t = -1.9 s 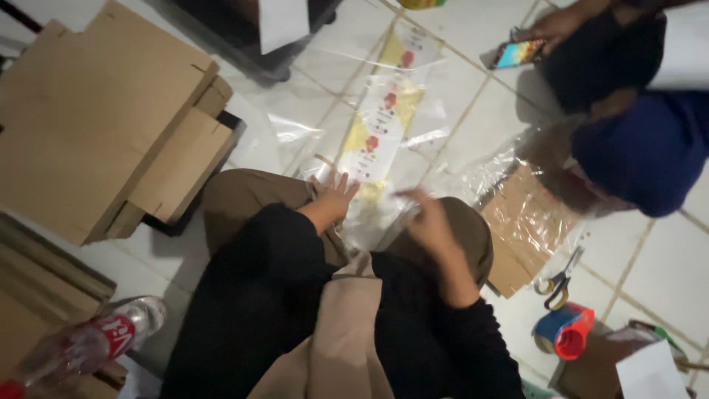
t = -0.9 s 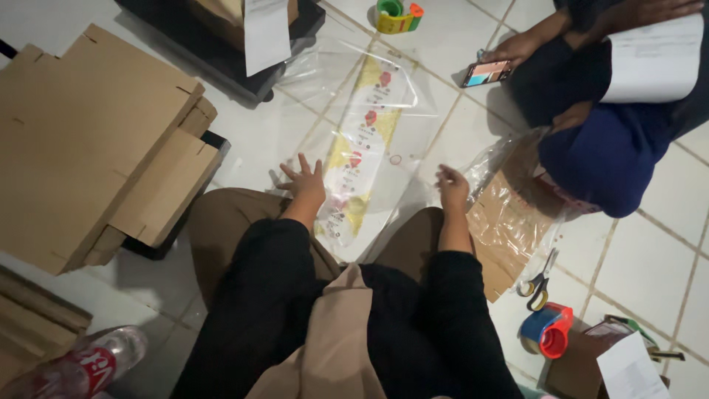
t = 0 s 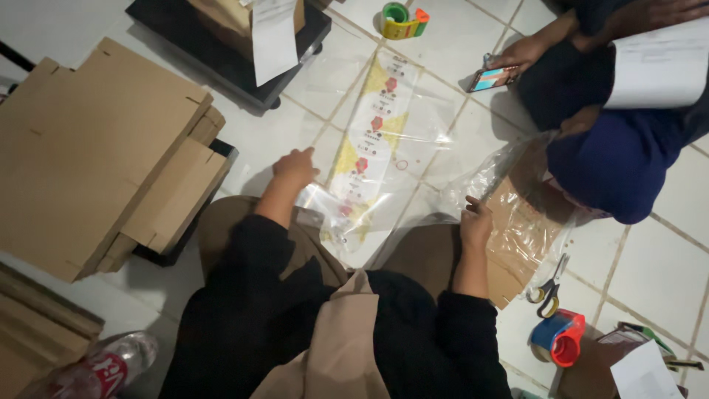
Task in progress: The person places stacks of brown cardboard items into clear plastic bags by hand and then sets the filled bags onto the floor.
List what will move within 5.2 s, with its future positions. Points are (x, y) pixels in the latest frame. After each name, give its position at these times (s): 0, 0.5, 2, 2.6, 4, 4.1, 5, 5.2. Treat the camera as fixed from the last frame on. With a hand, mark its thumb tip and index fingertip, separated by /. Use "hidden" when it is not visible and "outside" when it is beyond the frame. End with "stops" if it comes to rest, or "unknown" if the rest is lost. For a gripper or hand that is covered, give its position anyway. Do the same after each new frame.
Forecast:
clear plastic bag: (374, 155) (393, 156) (398, 163) (395, 146) (359, 197) (376, 211) (395, 240) (430, 208)
white paper sheet: (275, 40) (275, 40) (289, 6) outside hidden hidden hidden hidden
open cardboard box: (227, 22) (227, 22) outside outside (271, 42) stops
left hand: (317, 172)/(310, 153) (289, 112)/(263, 87) (282, 25)/(261, 11) (293, 33)/(277, 4) (125, 236)/(117, 209) (128, 226)/(123, 206) (307, 227)/(321, 206) (363, 152)/(360, 125)
right hand: (467, 210)/(469, 195) (480, 193)/(485, 186) (472, 194)/(465, 196) (467, 193)/(465, 190) (408, 221)/(406, 218) (426, 215)/(425, 217) (468, 256)/(472, 228) (506, 168)/(513, 139)

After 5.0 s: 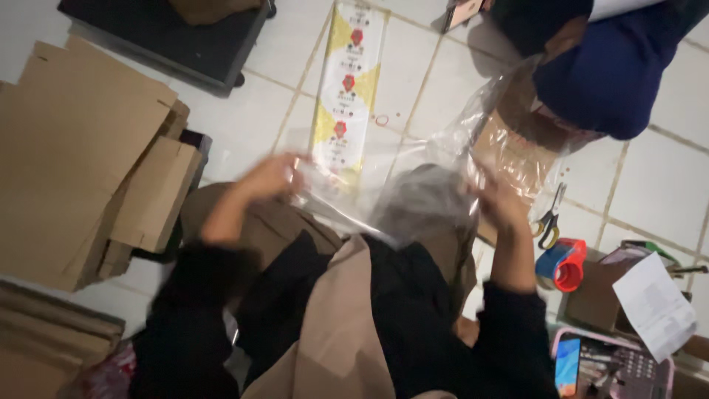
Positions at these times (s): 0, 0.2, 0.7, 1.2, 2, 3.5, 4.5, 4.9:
clear plastic bag: (393, 183) (422, 141) (435, 65) (370, 96) (315, 38) (405, 202) (344, 94) (350, 128)
left hand: (301, 188)/(311, 165) (339, 95)/(331, 67) (348, 149)/(359, 142) (312, 134)/(316, 132) (254, 103)/(288, 77) (351, 117)/(353, 121) (359, 221)/(357, 221) (372, 214)/(389, 207)
right hand: (472, 183)/(473, 154) (496, 75)/(500, 43) outside (419, 153)/(417, 133) (418, 101)/(379, 85) (473, 329)/(442, 297) (472, 176)/(451, 162) (412, 175)/(430, 160)

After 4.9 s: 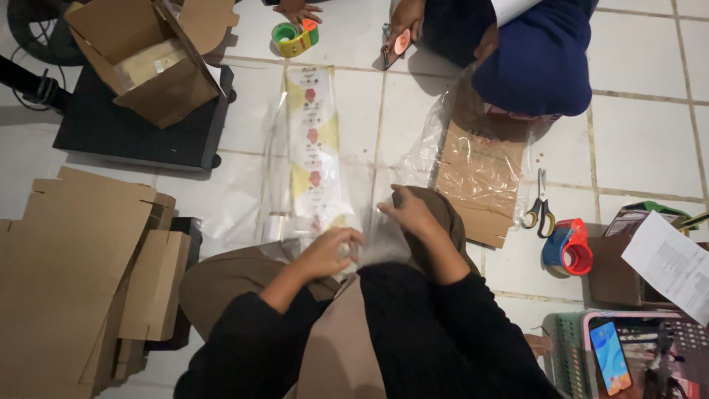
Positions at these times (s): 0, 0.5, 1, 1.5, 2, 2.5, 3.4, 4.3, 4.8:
clear plastic bag: (310, 188) (311, 189) (345, 189) (328, 188) (326, 189) (323, 176) (316, 186) (312, 178) (315, 170)
left hand: (349, 257)/(361, 246) (340, 281)/(347, 281) (312, 274)/(313, 267) (293, 271)/(291, 265) (294, 284)/(300, 273) (270, 279)/(277, 258) (283, 282)/(291, 268) (285, 287)/(297, 254) (273, 292)/(286, 263)
right hand: (384, 209)/(397, 190) (416, 193)/(417, 191) (428, 234)/(420, 234) (403, 234)/(405, 246) (439, 212)/(431, 207) (442, 208)/(444, 218) (327, 288)/(310, 277) (317, 287)/(294, 270) (402, 197)/(420, 166)

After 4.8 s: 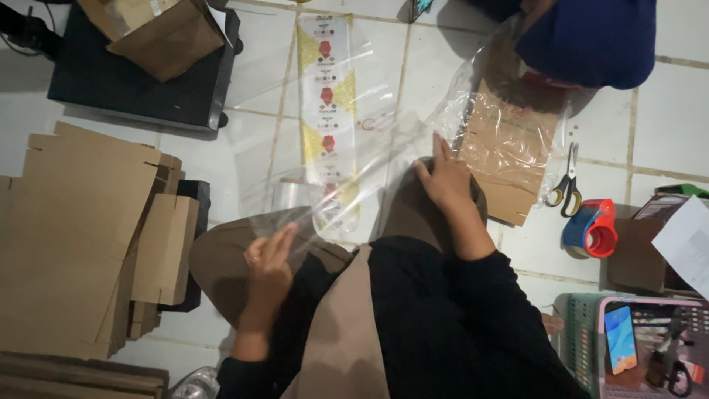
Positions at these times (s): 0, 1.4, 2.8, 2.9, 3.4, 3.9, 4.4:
stack of flat brown cardboard blanks: (72, 244) (105, 254) (68, 287) (60, 286) (97, 296) (154, 290) (365, 173)
left hand: (278, 256)/(293, 228) (104, 338)/(129, 321) (108, 355)/(104, 339) (98, 349)/(98, 328) (139, 363)/(121, 345) (232, 332)/(177, 327) (406, 298)/(395, 266)
right hand: (416, 162)/(438, 129) (403, 196)/(397, 182) (366, 213)/(360, 201) (342, 228)/(333, 215) (191, 240)/(189, 264) (260, 220)/(240, 229) (443, 147)/(426, 145)

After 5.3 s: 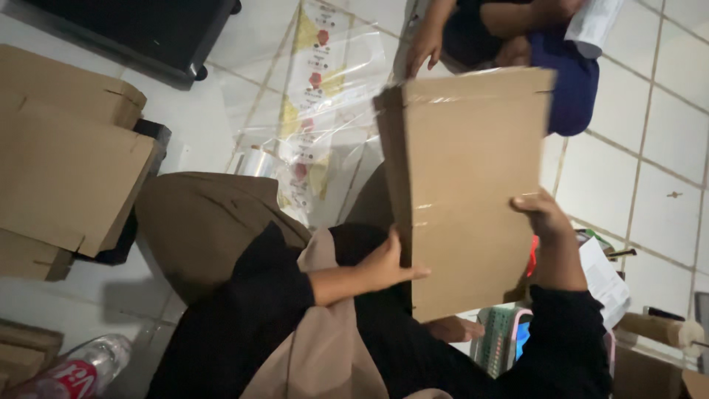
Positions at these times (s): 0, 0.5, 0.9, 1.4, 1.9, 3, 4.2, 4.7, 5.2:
clear plastic bag: (310, 105) (310, 105) (311, 91) (314, 93) (319, 91) (324, 78) (432, 93) (407, 104) (418, 96)
stack of flat brown cardboard blanks: (465, 188) (413, 215) (411, 213) (411, 212) (406, 218) (396, 212) (414, 220) (418, 226) (419, 227)
left hand: (426, 273)/(393, 218) (334, 219)/(334, 211) (304, 173)/(308, 166) (312, 162)/(312, 161) (305, 179)/(303, 169) (304, 160)/(312, 106) (361, 165)/(395, 136) (358, 166)/(364, 139) (394, 123)/(379, 124)
right hand: (518, 199)/(506, 191) (450, 196)/(438, 196) (453, 196)/(439, 197) (451, 195)/(439, 195) (451, 203)/(438, 198) (438, 184)/(425, 183) (443, 191)/(432, 180) (443, 193)/(427, 192) (440, 197)/(427, 194)

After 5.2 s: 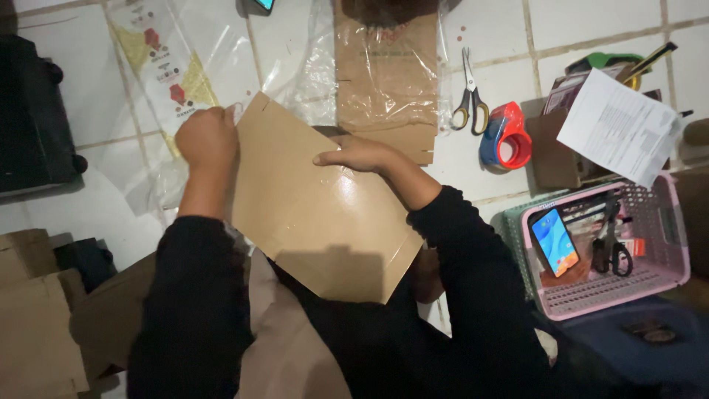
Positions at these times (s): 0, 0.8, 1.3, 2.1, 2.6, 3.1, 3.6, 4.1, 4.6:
clear plastic bag: (188, 94) (188, 156) (167, 165) (176, 165) (178, 166) (175, 170) (248, 185) (193, 159) (227, 125)
stack of flat brown cardboard blanks: (321, 199) (321, 199) (297, 192) (299, 190) (299, 190) (298, 193) (369, 220) (336, 163) (322, 162)
left hand: (232, 109)/(222, 118) (267, 254)/(271, 230) (267, 207)/(271, 193) (276, 209)/(277, 184) (277, 208)/(279, 184) (280, 213)/(271, 179) (335, 192)/(330, 161) (241, 192)/(186, 200) (249, 191)/(262, 187)
right hand: (317, 162)/(318, 155) (332, 152)/(330, 147) (322, 140)/(327, 133) (320, 141)/(326, 134) (320, 140)/(326, 135) (323, 143)/(332, 135) (371, 174)/(373, 168) (343, 122)/(343, 124) (325, 116)/(328, 124)

